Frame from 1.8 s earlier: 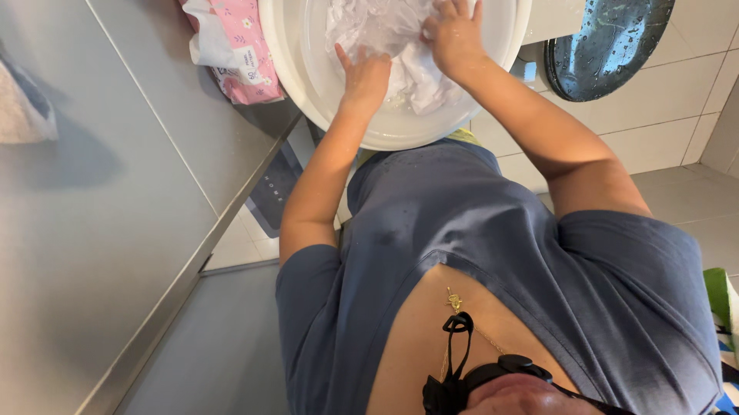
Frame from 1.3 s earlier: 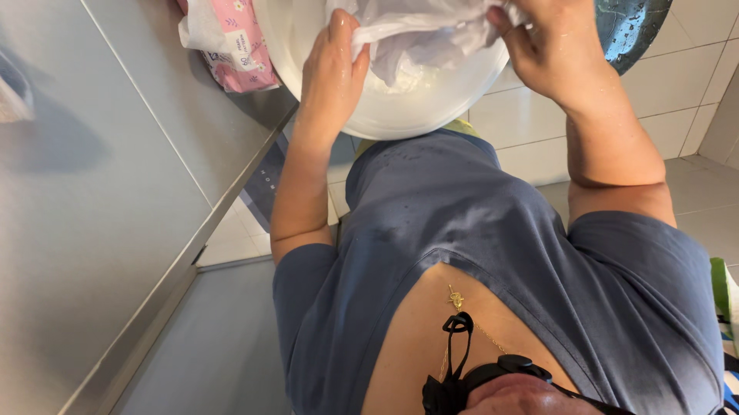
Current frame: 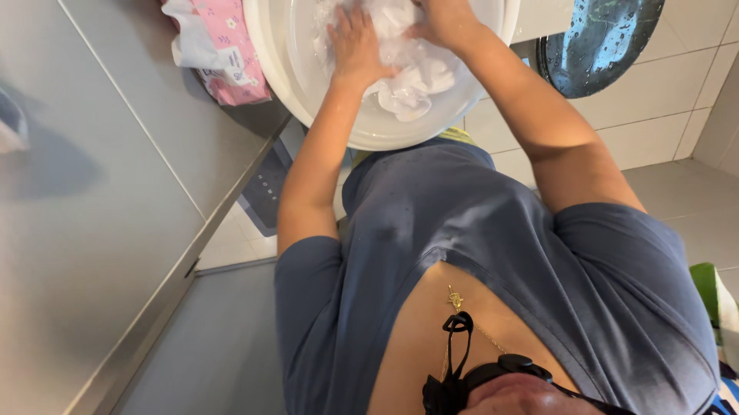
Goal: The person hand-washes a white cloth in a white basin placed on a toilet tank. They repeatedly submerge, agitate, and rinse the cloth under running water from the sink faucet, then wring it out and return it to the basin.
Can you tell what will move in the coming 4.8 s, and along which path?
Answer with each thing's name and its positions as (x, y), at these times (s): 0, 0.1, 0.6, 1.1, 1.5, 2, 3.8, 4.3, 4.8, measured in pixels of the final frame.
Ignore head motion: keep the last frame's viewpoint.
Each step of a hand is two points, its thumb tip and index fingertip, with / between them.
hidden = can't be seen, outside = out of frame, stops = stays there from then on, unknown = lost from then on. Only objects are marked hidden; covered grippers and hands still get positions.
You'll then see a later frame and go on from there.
white cloth: (398, 52) (403, 45) (387, 65) (384, 59) (392, 56) (394, 49) (385, 54) (387, 54) (374, 63)
left hand: (397, 73)/(361, 6) (404, 72)/(370, 13) (387, 109)/(354, 44) (389, 94)/(346, 27) (385, 80)/(351, 27) (379, 89)/(356, 60) (392, 84)/(351, 23) (392, 79)/(351, 23) (398, 89)/(346, 27)
right hand: (405, 34)/(414, 7) (417, 42)/(432, 13) (412, 75)/(409, 32) (365, 57)/(371, 8) (372, 26)/outside (405, 93)/(428, 71) unknown

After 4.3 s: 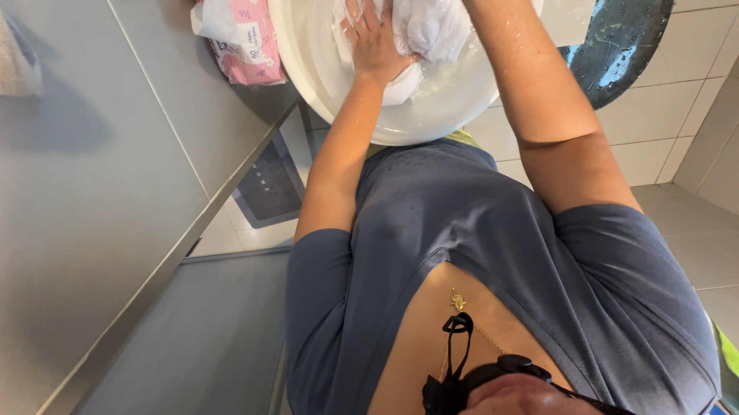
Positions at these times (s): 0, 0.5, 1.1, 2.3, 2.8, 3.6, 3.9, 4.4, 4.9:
white cloth: (418, 32) (404, 39) (411, 42) (374, 42) (374, 43) (368, 46) (379, 43) stops
translucent white plastic basin: (410, 40) (410, 40) (410, 40) (410, 40) (410, 40) (410, 40) (410, 40) (410, 40) (385, 50)
left hand: (419, 59)/outside (425, 70)/outside (408, 66)/(388, 16) (405, 69)/(340, 9) (401, 62)/(346, 5) (385, 71)/(322, 32) (353, 71)/(330, 43) (337, 71)/(296, 49) (306, 90)/(284, 81)

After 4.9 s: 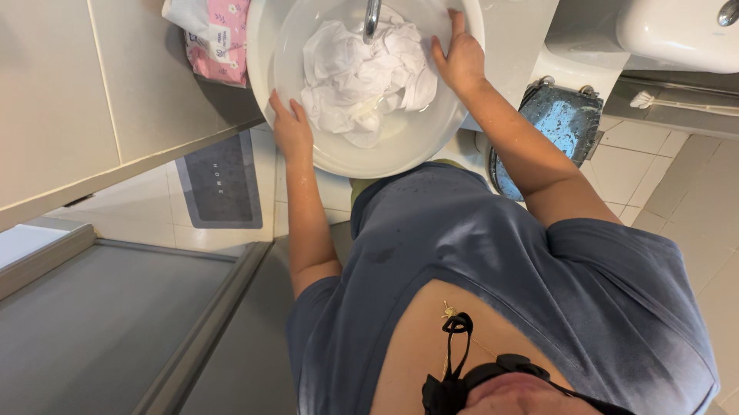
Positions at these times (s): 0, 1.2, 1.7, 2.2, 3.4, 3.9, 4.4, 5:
white cloth: (367, 76) (344, 88) (355, 106) (369, 111) hidden (382, 112) stops
translucent white plastic basin: (372, 78) (358, 93) (375, 115) (388, 120) hidden (390, 119) stops
left hand: (293, 101)/(273, 89) (272, 106)/(263, 93) (282, 120)/(276, 105) (295, 130)/(286, 118) (371, 382)/(364, 388) outside/(346, 412) (352, 402)/(347, 397) (314, 110)/(316, 66)

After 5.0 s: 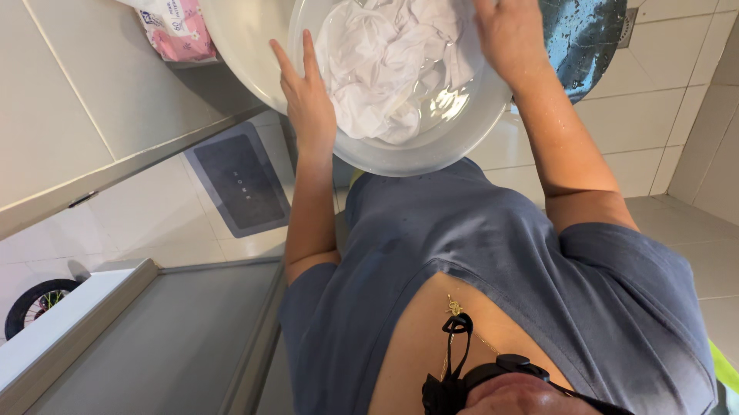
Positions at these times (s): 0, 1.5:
left hand: (315, 84)/(306, 32) (362, 144)/(351, 114)
right hand: (483, 23)/(479, 0) (468, 112)/(464, 94)

